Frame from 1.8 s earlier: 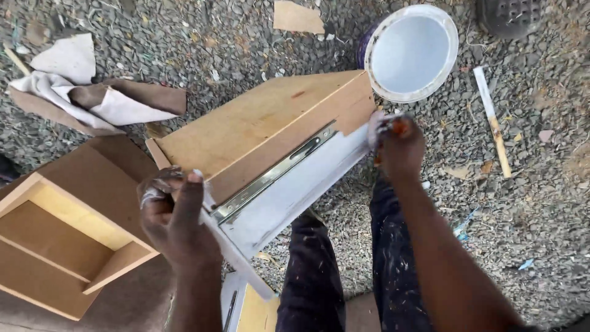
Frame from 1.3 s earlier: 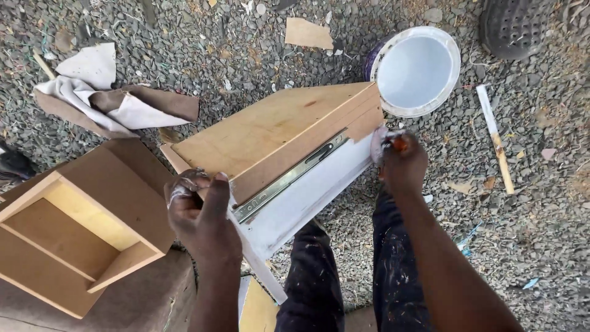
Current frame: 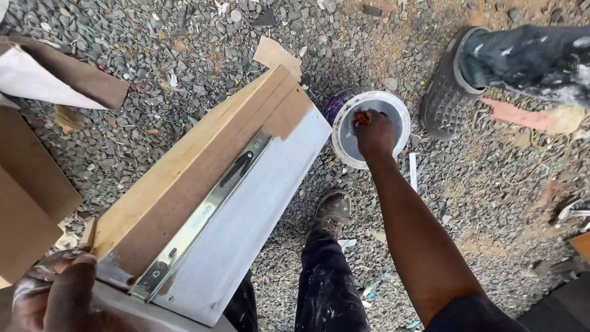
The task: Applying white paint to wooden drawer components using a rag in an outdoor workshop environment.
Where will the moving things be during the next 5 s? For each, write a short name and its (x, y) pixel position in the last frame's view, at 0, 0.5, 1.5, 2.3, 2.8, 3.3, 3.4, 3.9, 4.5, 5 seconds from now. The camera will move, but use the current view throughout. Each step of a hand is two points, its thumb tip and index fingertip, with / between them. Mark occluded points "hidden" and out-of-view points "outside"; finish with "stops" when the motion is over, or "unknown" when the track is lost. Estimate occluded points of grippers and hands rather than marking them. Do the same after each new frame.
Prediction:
wooden drawer with metal slide: (206, 223) (215, 210) (195, 215) (198, 212) (184, 223) (176, 222) (180, 214) (169, 208) (128, 201) (119, 212)
paint-soaked orange rag: (361, 120) (359, 135) (230, 259) (282, 202) (325, 136) (299, 133) (309, 103) (281, 126) (140, 219) (204, 156)
right hand: (358, 128)/(365, 117) (372, 121)/(369, 128) (245, 262)/(241, 244) (273, 225)/(267, 208) (327, 143)/(322, 130) (298, 138)/(303, 140) (307, 113)/(311, 105) (293, 136)/(288, 124) (175, 233)/(149, 224) (222, 175)/(208, 165)

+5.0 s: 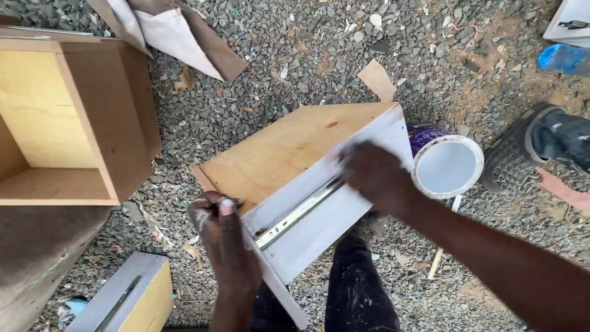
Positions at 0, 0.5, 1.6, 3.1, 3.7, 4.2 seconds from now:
wooden drawer with metal slide: (302, 194) (310, 192) (350, 202) (352, 206) (314, 202) (316, 193)
paint-soaked orange rag: (341, 159) (371, 160) (473, 147) (444, 170) (309, 214) (395, 160)
left hand: (227, 208)/(224, 205) (232, 203)/(227, 199) (256, 211)/(255, 199) (292, 198)/(269, 197) (263, 193)/(259, 197) (250, 195)/(233, 194)
right hand: (350, 179)/(343, 168) (385, 167)/(368, 152) (482, 152)/(478, 140) (462, 171)/(454, 152) (308, 219)/(316, 215) (396, 159)/(404, 157)

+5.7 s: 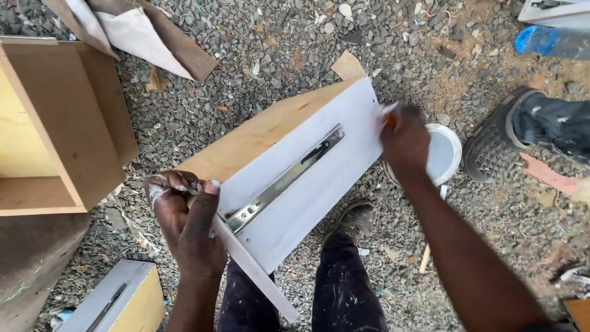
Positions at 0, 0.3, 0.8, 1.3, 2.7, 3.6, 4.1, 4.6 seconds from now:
wooden drawer with metal slide: (277, 180) (285, 174) (288, 173) (285, 187) (277, 207) (303, 180) (307, 155) (303, 159)
paint-soaked orange rag: (387, 118) (381, 150) (283, 208) (298, 201) (365, 306) (362, 268) (471, 219) (348, 14)
left hand: (206, 188)/(186, 185) (209, 177)/(189, 182) (204, 177)/(224, 176) (246, 168)/(264, 182) (258, 149)/(267, 165) (292, 128)/(267, 147) (331, 122)/(307, 101) (338, 125)/(324, 120)
right hand: (390, 125)/(388, 122) (384, 144)/(383, 143) (296, 207)/(286, 199) (308, 211)/(313, 199) (356, 309)/(368, 309) (367, 264)/(373, 234) (477, 220)/(489, 205) (373, 22)/(379, 7)

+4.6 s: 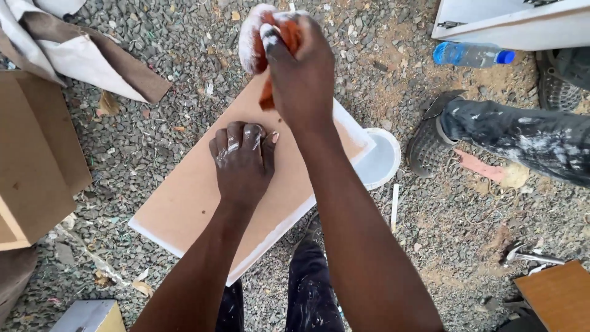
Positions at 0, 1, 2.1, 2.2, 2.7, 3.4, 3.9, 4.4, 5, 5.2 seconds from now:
paint-soaked orange rag: (265, 44) (376, 171) (377, 208) (355, 233) (310, 218) (318, 201) (363, 151) (211, 319) (266, 236) (290, 245)
left hand: (275, 137)/(263, 134) (357, 242)/(356, 235) (264, 268)/(267, 281) (234, 240)/(228, 261) (237, 195)/(222, 214) (240, 195)/(228, 208) (241, 199)/(225, 215) (239, 193)/(225, 206) (243, 197)/(229, 212) (247, 197)/(223, 220)
right hand: (286, 50)/(292, 38) (371, 150)/(377, 143) (389, 206)/(378, 190) (362, 231)/(353, 210) (299, 232)/(298, 227) (313, 214)/(313, 202) (360, 155)/(363, 158) (208, 318)/(208, 316) (262, 233)/(262, 226) (197, 313)/(201, 293)

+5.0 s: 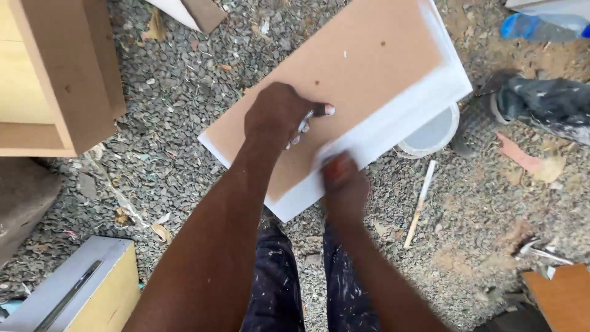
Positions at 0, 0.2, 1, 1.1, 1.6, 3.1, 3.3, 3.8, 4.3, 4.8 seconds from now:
paint-soaked orange rag: (332, 166) (353, 181) (425, 231) (433, 215) (430, 138) (425, 147) (469, 154) (355, 115) (506, 66) (363, 116)
left hand: (327, 110)/(306, 125) (331, 110)/(301, 132) (396, 249)/(389, 242) (411, 253)/(403, 244) (389, 202)/(382, 178) (395, 200)/(388, 195) (307, 125)/(302, 134) (278, 117)/(268, 132) (286, 120)/(272, 137) (285, 108)/(271, 116)
right hand: (329, 161)/(328, 156) (245, 240)/(249, 222) (433, 230)/(437, 212) (444, 213)/(442, 200) (427, 140)/(431, 130) (434, 135)/(433, 140) (477, 147)/(476, 150) (358, 133)/(366, 111) (492, 77)/(497, 70) (368, 122)/(378, 111)

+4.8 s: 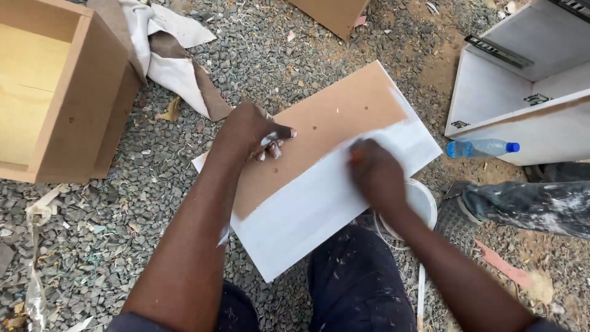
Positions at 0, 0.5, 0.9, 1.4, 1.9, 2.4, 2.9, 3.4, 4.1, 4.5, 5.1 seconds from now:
wooden drawer with metal slide: (315, 166) (315, 166) (315, 166) (315, 166) (315, 166) (315, 166) (315, 166) (320, 164) (316, 164) (316, 158) (349, 171)
paint-soaked orange rag: (354, 155) (243, 212) (328, 136) (415, 90) (409, 77) (326, 113) (381, 172) (434, 230) (369, 216) (405, 184) (427, 225)
left hand: (292, 138)/(279, 145) (283, 139)/(268, 141) (287, 131)/(268, 131) (283, 130)/(262, 138) (271, 130)/(255, 133) (270, 128)/(247, 130) (269, 116)/(257, 128) (293, 114)/(268, 139) (313, 107)/(280, 110) (323, 114)/(275, 107) (400, 211)/(383, 246)
right hand: (359, 157)/(365, 152) (253, 210)/(258, 198) (321, 151)/(318, 149) (401, 102)/(402, 100) (405, 84)/(407, 82) (330, 114)/(333, 109) (187, 224)/(199, 217) (437, 229)/(435, 216) (377, 217)/(380, 213) (406, 187)/(406, 177) (430, 223)/(427, 220)

